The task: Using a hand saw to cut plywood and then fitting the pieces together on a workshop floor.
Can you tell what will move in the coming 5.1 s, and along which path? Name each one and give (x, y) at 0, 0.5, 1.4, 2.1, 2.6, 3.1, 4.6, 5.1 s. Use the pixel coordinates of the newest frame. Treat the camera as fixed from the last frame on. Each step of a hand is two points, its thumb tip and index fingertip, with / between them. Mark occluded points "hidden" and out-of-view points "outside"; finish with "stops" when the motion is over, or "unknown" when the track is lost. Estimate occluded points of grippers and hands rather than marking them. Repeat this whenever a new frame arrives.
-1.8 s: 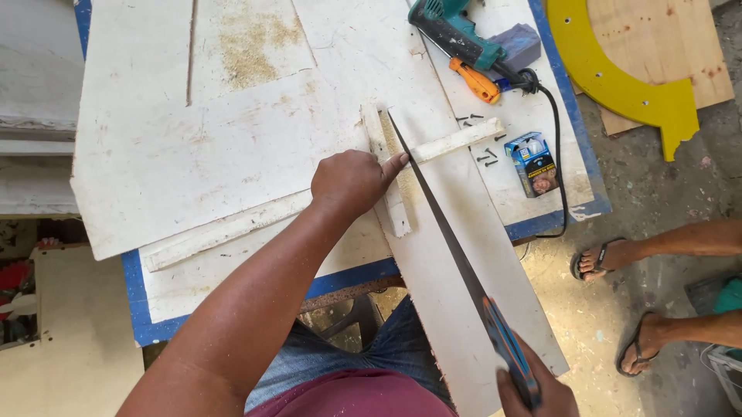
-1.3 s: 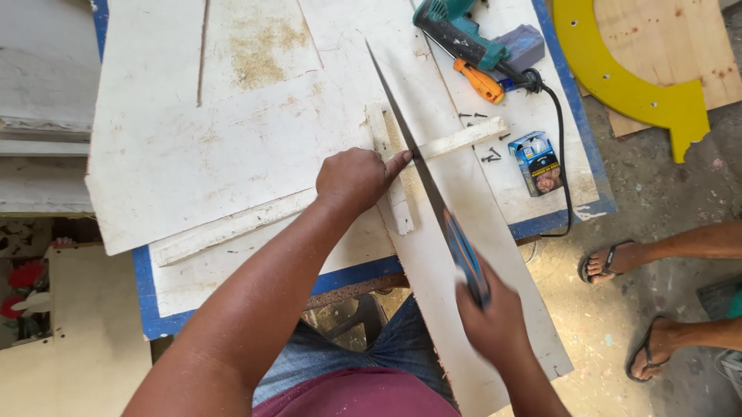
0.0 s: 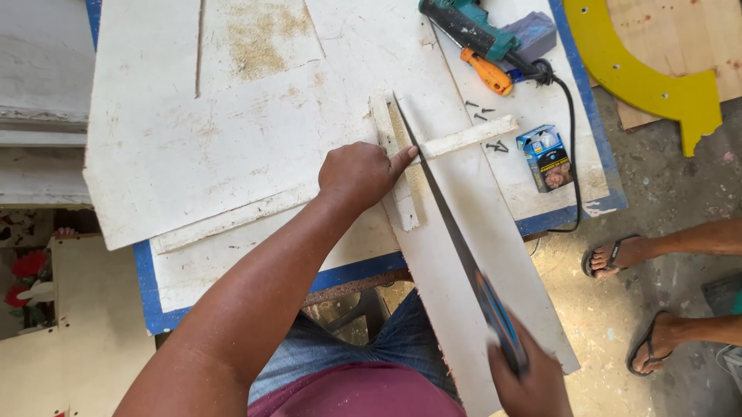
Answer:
hand saw with blue handle: (461, 249) (447, 218) (454, 247) (422, 153) (451, 226) (447, 221) (577, 80) (567, 92)
left hand: (416, 148)/(373, 187) (414, 143)/(377, 175) (415, 146)/(374, 179) (415, 149)/(372, 182) (418, 150)/(373, 181) (419, 150)/(373, 179) (404, 165)/(400, 132) (388, 186)/(382, 128)
right hand: (492, 343)/(497, 306) (470, 311)/(474, 273) (477, 334)/(483, 298) (443, 242)/(444, 219) (469, 310)/(467, 293) (467, 302)/(465, 287) (617, 123)/(618, 123) (434, 198)/(449, 170)

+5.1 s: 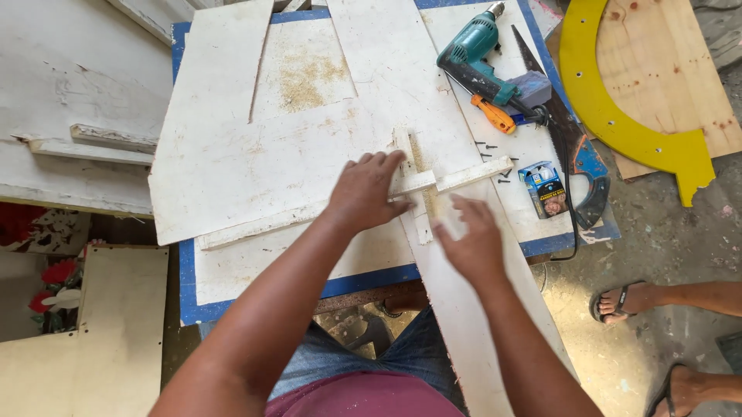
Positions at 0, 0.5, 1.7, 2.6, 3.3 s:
long white wood strip: (315, 211) (284, 209) (280, 220) (318, 222) (279, 212)
short white wood offcut: (475, 174) (475, 174) (320, 17) outside hidden
notched white wood block: (414, 191) (409, 178) (280, 66) outside outside
left hand: (406, 206)/(402, 157) (284, 221)/(277, 212) (278, 230)/(270, 211) (287, 236)/(273, 233) (275, 224)/(271, 207)
right hand: (445, 219)/(459, 195) (404, 218)/(426, 178) (311, 90)/(299, 66) outside (329, 135)/(323, 114)

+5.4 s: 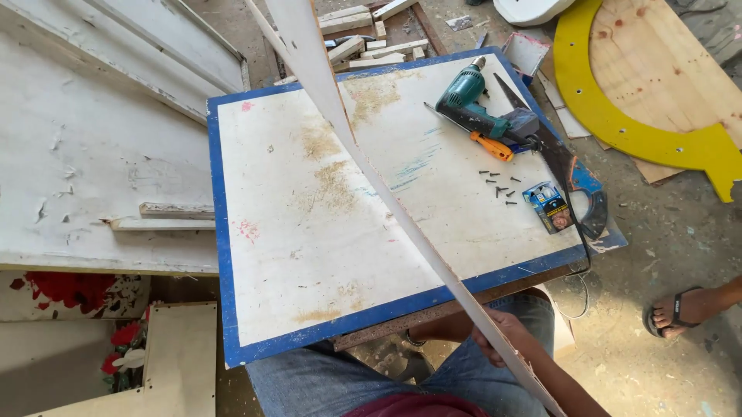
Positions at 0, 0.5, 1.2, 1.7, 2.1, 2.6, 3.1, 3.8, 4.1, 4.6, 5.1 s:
long white wood strip: hidden hidden hidden hidden hidden (75, 114) (154, 152) (323, 340) (324, 291) (324, 267) (324, 263)
white plywood number 4 cutout: (377, 185) (368, 175) (355, 168) (357, 157) (359, 146) (352, 157) (353, 195) stops
right hand: (481, 315)/(470, 312) (473, 312)/(470, 329) (379, 153)/(373, 143) (365, 141)/(362, 137) (376, 197)/(357, 147) (438, 214)/(399, 169) (434, 245)/(404, 214) (437, 243)/(404, 211) (441, 236)/(405, 202) (434, 243)/(403, 210) (434, 239)/(404, 206)

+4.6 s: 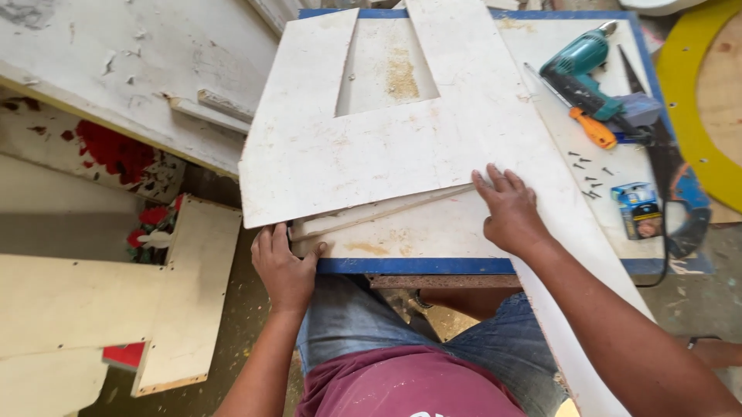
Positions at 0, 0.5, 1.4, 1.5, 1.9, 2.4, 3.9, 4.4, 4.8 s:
white plywood number 4 cutout: (423, 145) (424, 143) (434, 144) (437, 147) (436, 148) (438, 146) (444, 145) stops
left hand: (320, 245)/(295, 218) (296, 225)/(281, 216) (272, 221)/(268, 219) (268, 222)/(267, 219) (270, 219)/(271, 217) (277, 219)/(267, 217) (278, 215)/(279, 212) (274, 216)/(277, 217) (279, 216)/(280, 220)
right hand: (500, 219)/(476, 176) (498, 215)/(477, 172) (506, 217)/(488, 179) (504, 218)/(486, 180) (506, 217)/(484, 180) (506, 218)/(486, 180) (514, 216)/(491, 178) stops

